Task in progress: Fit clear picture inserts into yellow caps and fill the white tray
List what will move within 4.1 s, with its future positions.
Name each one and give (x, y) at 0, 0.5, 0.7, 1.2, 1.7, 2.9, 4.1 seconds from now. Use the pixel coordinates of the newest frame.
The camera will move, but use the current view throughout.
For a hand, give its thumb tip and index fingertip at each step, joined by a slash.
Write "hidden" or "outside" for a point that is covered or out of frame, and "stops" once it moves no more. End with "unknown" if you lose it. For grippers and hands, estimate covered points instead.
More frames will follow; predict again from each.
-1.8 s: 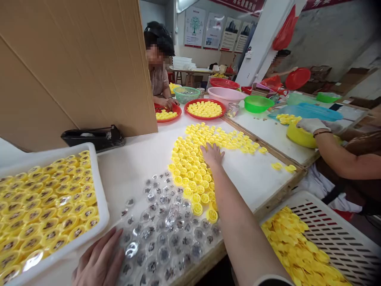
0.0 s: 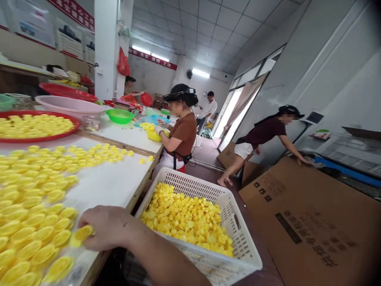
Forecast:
yellow plastic cap: (83, 234) outside outside hidden hidden hidden hidden

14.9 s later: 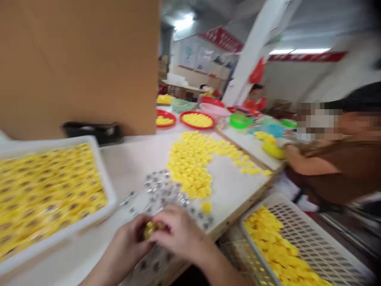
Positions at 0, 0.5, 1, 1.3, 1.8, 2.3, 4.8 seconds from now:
right hand: (149, 239)/(150, 233) (156, 229)/(151, 221) (158, 228)/(151, 218) (155, 227)/(151, 218) (159, 227)/(152, 218) (158, 228)/(151, 220) (165, 214)/(166, 205)

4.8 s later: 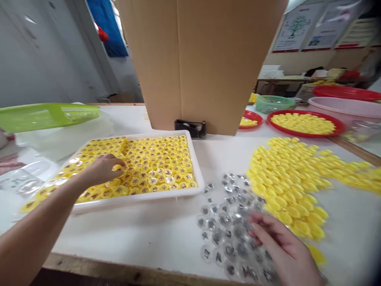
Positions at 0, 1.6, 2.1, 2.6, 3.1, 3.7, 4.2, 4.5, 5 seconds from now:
yellow plastic cap: hidden hidden (309, 215) (222, 211) (227, 219) (229, 216) (230, 220) (229, 219) (231, 225)
left hand: (122, 171)/(126, 166) (293, 227)/(296, 226) (307, 220)/(309, 219) (226, 220)/(221, 209) (236, 232)/(231, 221) (234, 221)/(236, 214) (234, 215)/(233, 212) (235, 218)/(233, 214) (236, 220)/(233, 218)

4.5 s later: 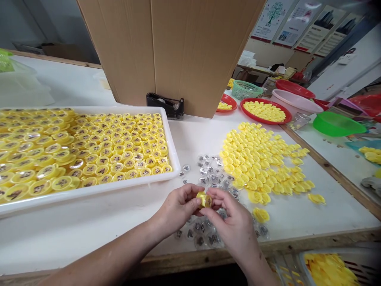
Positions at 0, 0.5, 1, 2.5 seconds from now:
left hand: (210, 199)/(206, 194) (210, 201)/(206, 197) (208, 201)/(207, 198) (213, 209)/(209, 195)

